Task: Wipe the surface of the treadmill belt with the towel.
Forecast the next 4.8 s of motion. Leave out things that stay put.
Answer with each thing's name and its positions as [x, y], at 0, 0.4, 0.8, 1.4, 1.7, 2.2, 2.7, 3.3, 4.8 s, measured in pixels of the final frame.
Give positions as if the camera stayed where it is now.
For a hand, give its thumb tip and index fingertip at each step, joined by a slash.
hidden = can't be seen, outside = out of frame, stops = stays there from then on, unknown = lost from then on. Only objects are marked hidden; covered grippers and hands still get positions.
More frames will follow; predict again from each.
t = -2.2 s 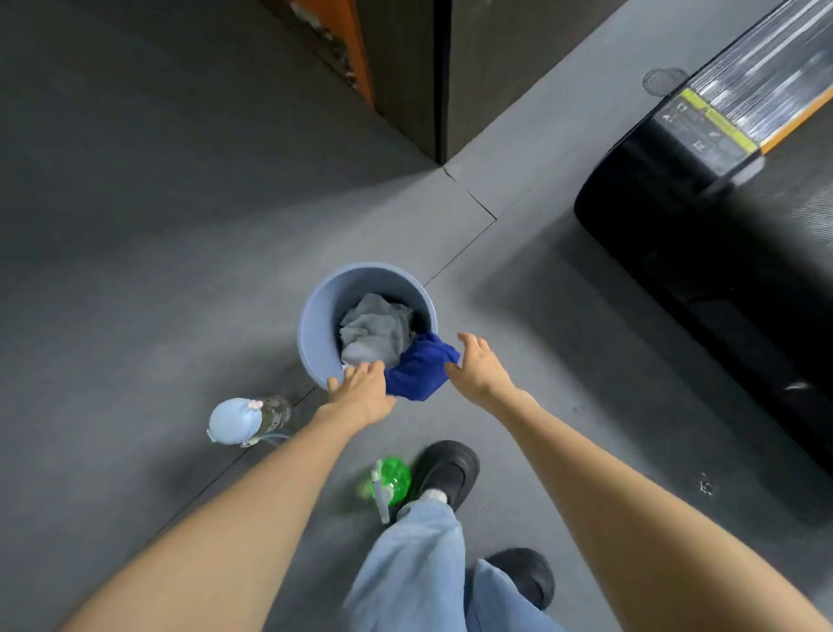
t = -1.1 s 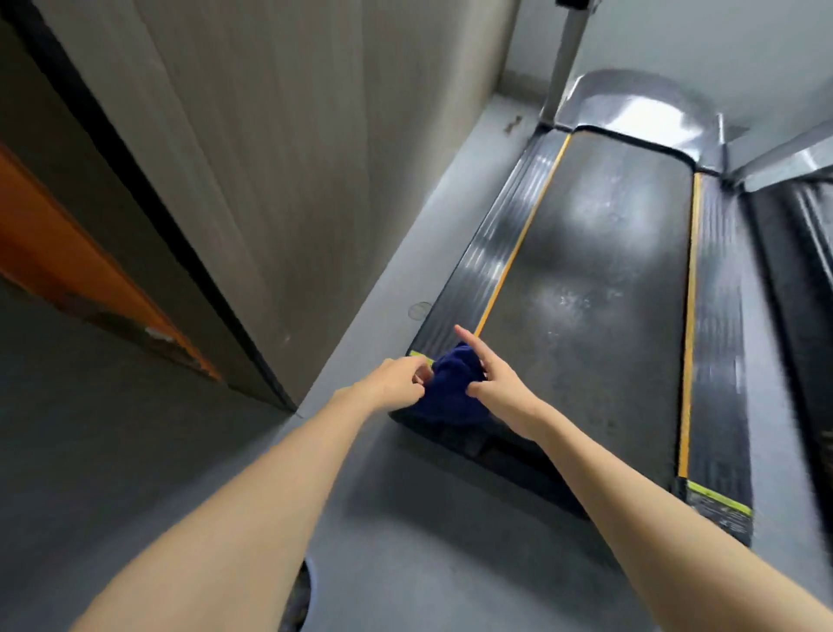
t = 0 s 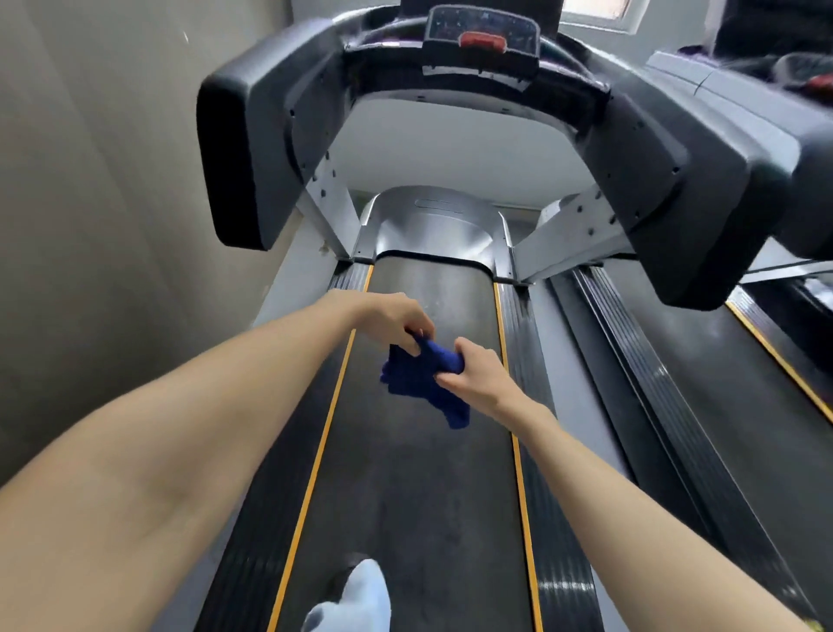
blue towel: [423, 377] [435, 212] [461, 149] [467, 260] [445, 265] [433, 266] [405, 266] [393, 271] [424, 266]
left hand: [417, 348]/[423, 351] [430, 196]/[433, 201] [445, 135]/[450, 139] [406, 258]/[405, 260] [395, 269]/[394, 271] [390, 274]/[392, 267] [388, 282]/[384, 268] stops
right hand: [438, 376]/[453, 370] [452, 201]/[442, 187] [473, 140]/[463, 137] [468, 255]/[466, 255] [449, 265]/[447, 264] [428, 270]/[434, 262] [406, 269]/[405, 263] [391, 275]/[386, 268] [426, 270]/[424, 261]

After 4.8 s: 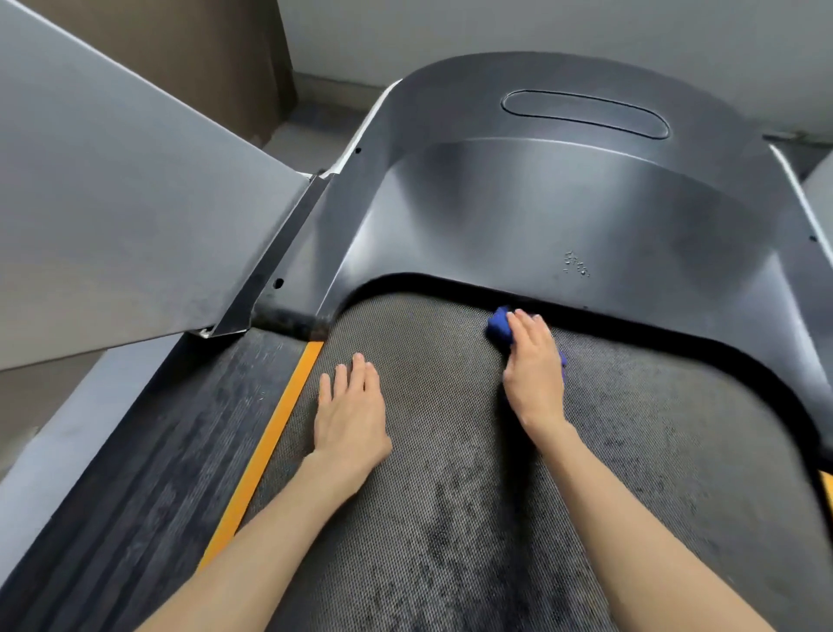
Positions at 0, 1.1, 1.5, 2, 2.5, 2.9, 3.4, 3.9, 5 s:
blue towel: [517, 337] [540, 378] [635, 409] [614, 434] [646, 452] [649, 433] [709, 413] [734, 425] [688, 417]
left hand: [379, 423]/[367, 351] [429, 413]/[448, 357] [425, 416]/[444, 359] [434, 418]/[449, 361] [434, 419]/[448, 362] [427, 411]/[448, 362] [424, 415]/[446, 363] [432, 416]/[447, 364] [433, 424]/[448, 368]
right hand: [521, 354]/[516, 319] [538, 394]/[523, 366] [625, 434]/[616, 391] [616, 449]/[589, 416] [654, 477]/[632, 446] [659, 460]/[639, 427] [720, 447]/[699, 408] [755, 468]/[722, 422] [695, 460]/[673, 412]

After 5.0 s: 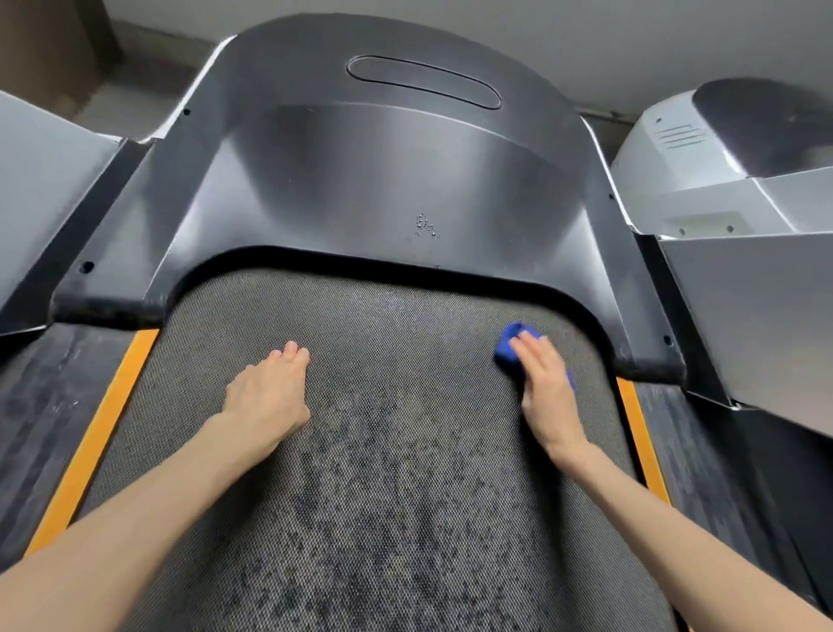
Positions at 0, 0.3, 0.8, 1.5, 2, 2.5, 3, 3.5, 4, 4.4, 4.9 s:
blue towel: [526, 351] [550, 342] [518, 374] [313, 418] [324, 443] [313, 450] [288, 382] [311, 352] [323, 316] [541, 351] [487, 405]
left hand: [295, 394]/[308, 337] [277, 402]/[304, 341] [261, 446]/[247, 388] [236, 453]/[252, 377] [228, 448]/[250, 375] [222, 449]/[250, 374] [229, 454]/[254, 375] [245, 440]/[252, 373] [246, 429]/[255, 372] [231, 442]/[251, 381] [276, 448]/[304, 412]
right hand: [533, 385]/[515, 349] [555, 370]/[548, 343] [504, 377]/[508, 355] [352, 431]/[311, 409] [370, 458]/[319, 425] [314, 483]/[299, 448] [311, 410]/[272, 382] [297, 372]/[287, 352] [322, 345]/[316, 316] [535, 375]/[537, 343] [507, 441]/[484, 400]

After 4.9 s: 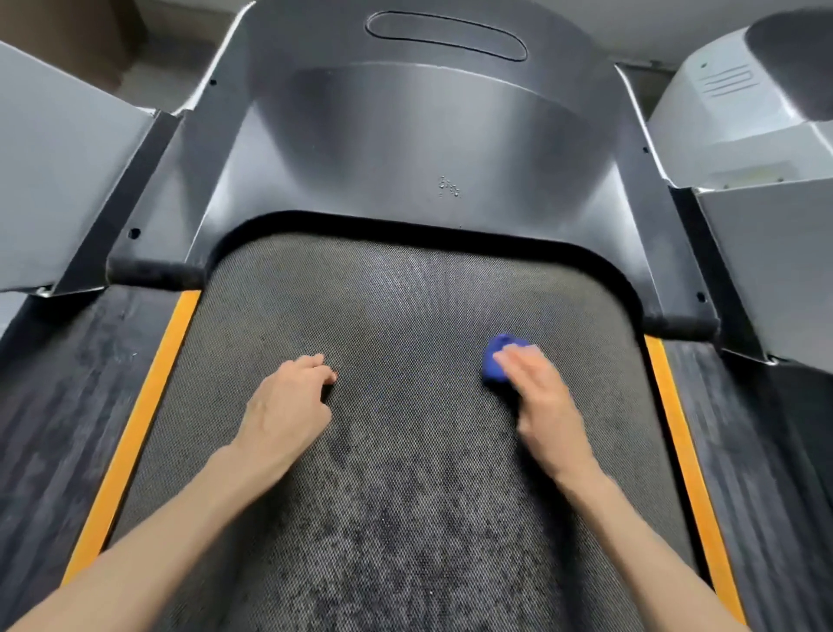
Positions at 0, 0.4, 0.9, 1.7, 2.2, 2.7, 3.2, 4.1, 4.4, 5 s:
blue towel: [510, 361] [453, 413] [515, 381] [537, 400] [598, 397] [606, 367] [439, 401] [599, 412] [392, 424] [406, 388]
left hand: [311, 397]/[335, 365] [316, 385]/[336, 374] [318, 388]/[336, 377] [319, 397]/[333, 378] [317, 393]/[333, 376] [319, 397]/[333, 376] [312, 418]/[334, 372] [310, 419]/[330, 362] [313, 413]/[330, 367] [312, 422]/[329, 366]
right hand: [530, 395]/[507, 357] [453, 438]/[445, 408] [514, 391]/[506, 378] [531, 420]/[524, 393] [592, 419]/[592, 389] [601, 381]/[600, 354] [431, 413]/[418, 384] [603, 434]/[596, 392] [395, 448]/[381, 412] [408, 423]/[402, 375]

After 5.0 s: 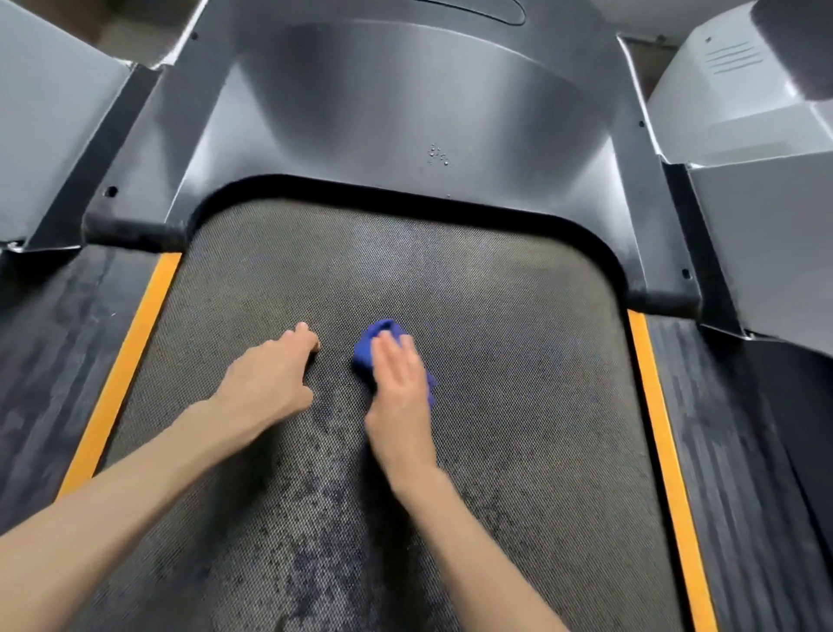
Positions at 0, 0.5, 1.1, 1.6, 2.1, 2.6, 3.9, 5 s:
blue towel: [389, 356] [376, 356] [240, 272] [238, 295] [325, 368] [364, 407] [440, 265] [399, 309]
left hand: [294, 386]/[312, 333] [402, 386]/[377, 346] [248, 288]/[249, 258] [235, 326]/[250, 284] [321, 394]/[344, 367] [363, 425]/[386, 405] [439, 280]/[458, 262] [396, 336]/[409, 308]
right hand: [391, 389]/[386, 343] [458, 361]/[457, 329] [454, 368]/[463, 332] [454, 368]/[463, 333] [453, 369]/[463, 334] stops

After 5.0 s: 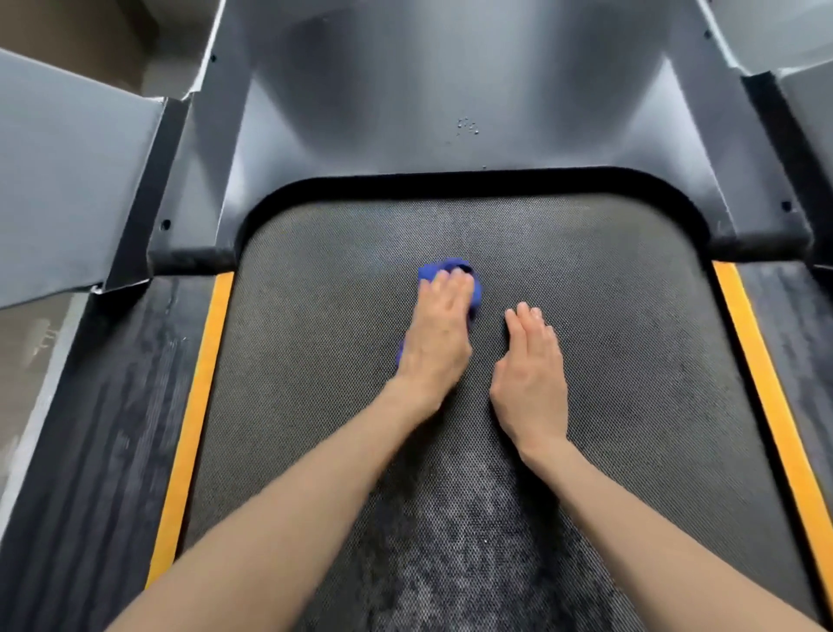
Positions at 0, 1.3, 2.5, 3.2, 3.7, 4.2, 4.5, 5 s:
blue towel: [446, 297] [396, 432] [311, 291] [357, 351] [337, 293] [281, 336] [260, 448] [256, 444]
left hand: [447, 325]/[457, 294] [383, 463]/[411, 425] [317, 322]/[322, 278] [372, 358]/[372, 310] [217, 459]/[240, 447] [227, 521]/[253, 514] [229, 530]/[265, 516] [243, 520]/[263, 507]
right hand: [508, 358]/[515, 318] [510, 352]/[516, 314] [512, 353]/[517, 314] [498, 345]/[500, 304] [339, 314]/[333, 280] [326, 353]/[278, 335] [303, 471]/[262, 447] [308, 476]/[253, 442]

